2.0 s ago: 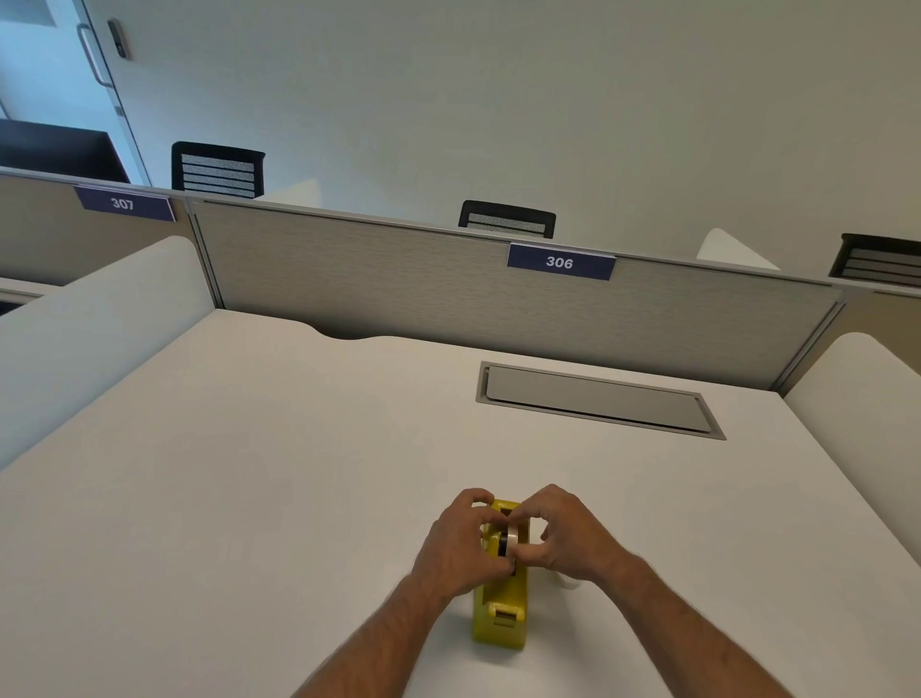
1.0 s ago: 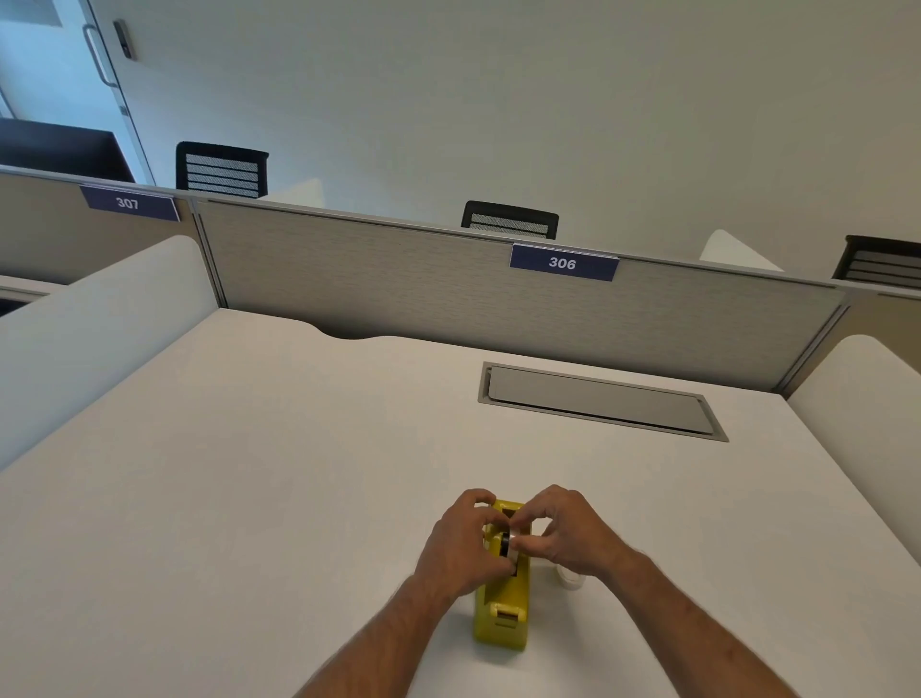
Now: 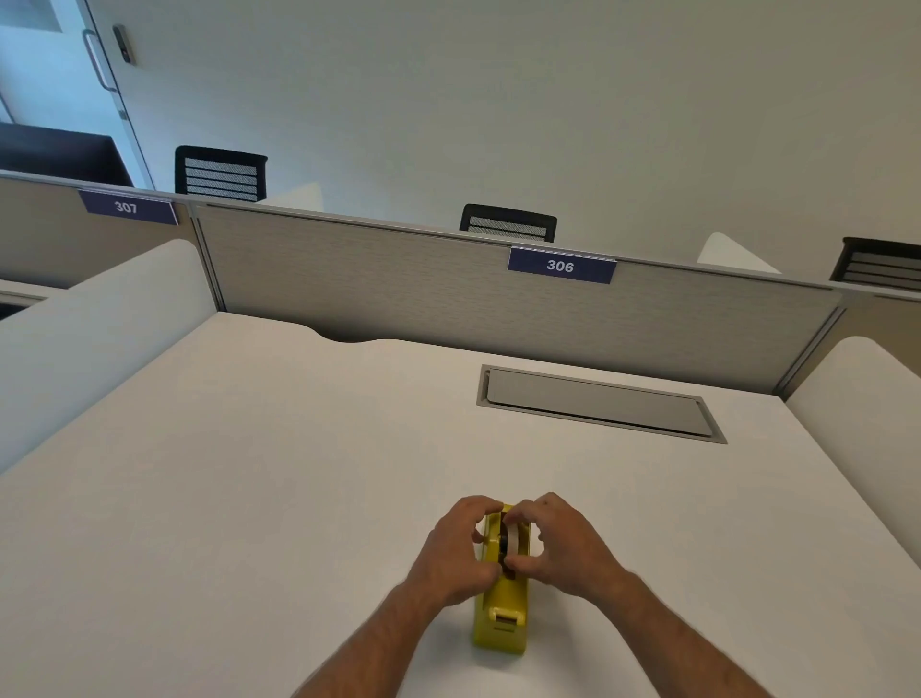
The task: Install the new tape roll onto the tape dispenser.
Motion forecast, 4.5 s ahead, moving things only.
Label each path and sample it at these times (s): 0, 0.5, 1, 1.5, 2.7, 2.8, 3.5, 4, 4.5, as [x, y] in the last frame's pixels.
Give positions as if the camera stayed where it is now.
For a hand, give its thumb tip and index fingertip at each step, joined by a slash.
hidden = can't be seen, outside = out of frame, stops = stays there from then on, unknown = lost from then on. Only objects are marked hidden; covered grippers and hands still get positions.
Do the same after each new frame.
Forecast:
tape roll on black hub: [509, 541] [511, 533] [515, 529] [520, 531] [521, 519] [522, 520] [516, 525] [509, 529] [512, 533]
left hand: [510, 568]/[505, 504] [524, 562]/[512, 513] [516, 539]/[517, 512] [519, 535]/[517, 516] [530, 577]/[505, 500] [531, 576]/[499, 497] [522, 545]/[509, 504] [505, 552]/[515, 512] [505, 551]/[518, 524]
right hand: [500, 562]/[502, 518] [503, 552]/[499, 516] [512, 550]/[513, 512] [528, 542]/[513, 511] [526, 532]/[519, 514] [524, 534]/[521, 516] [512, 532]/[510, 519] [522, 545]/[501, 517] [522, 546]/[506, 525]

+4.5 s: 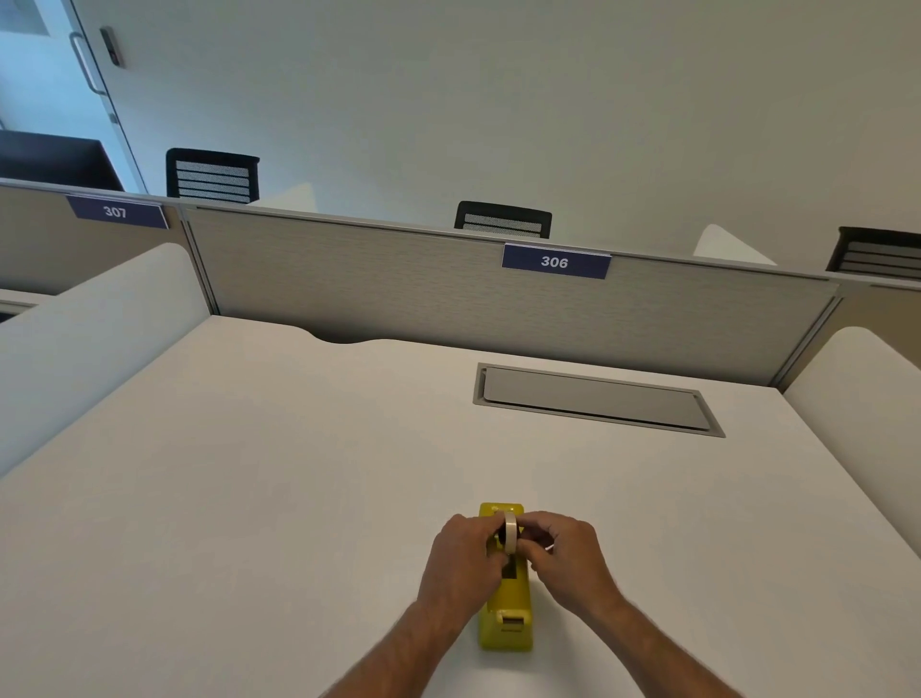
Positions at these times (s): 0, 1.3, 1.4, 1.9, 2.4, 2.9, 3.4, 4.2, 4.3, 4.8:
left hand: [502, 551]/[515, 523] [512, 555]/[502, 517] [513, 557]/[502, 511] [518, 560]/[505, 510] [516, 564]/[505, 512] [521, 568]/[506, 518] [522, 570]/[507, 514] [520, 570]/[506, 518] [520, 572]/[506, 518] [521, 595]/[498, 502]
right hand: [519, 546]/[503, 525] [507, 553]/[493, 520] [506, 553]/[495, 523] [505, 538]/[497, 531] [506, 530]/[499, 526] [504, 538]/[502, 533] [506, 537]/[503, 531] [506, 528]/[512, 528] [505, 522]/[512, 524] [508, 520]/[511, 524]

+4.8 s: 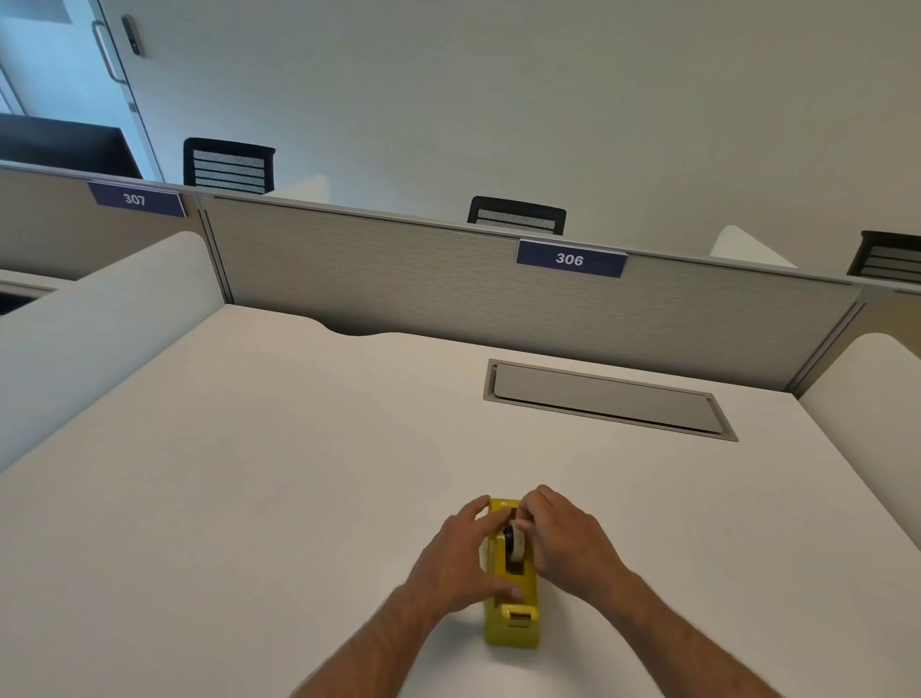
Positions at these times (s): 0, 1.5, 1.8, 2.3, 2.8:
left hand: [529, 592]/[507, 498] [509, 597]/[504, 497] stops
right hand: [518, 517]/[521, 520] [516, 605]/[519, 602] [519, 635]/[525, 629] [521, 644]/[522, 634] [514, 684]/[514, 636]

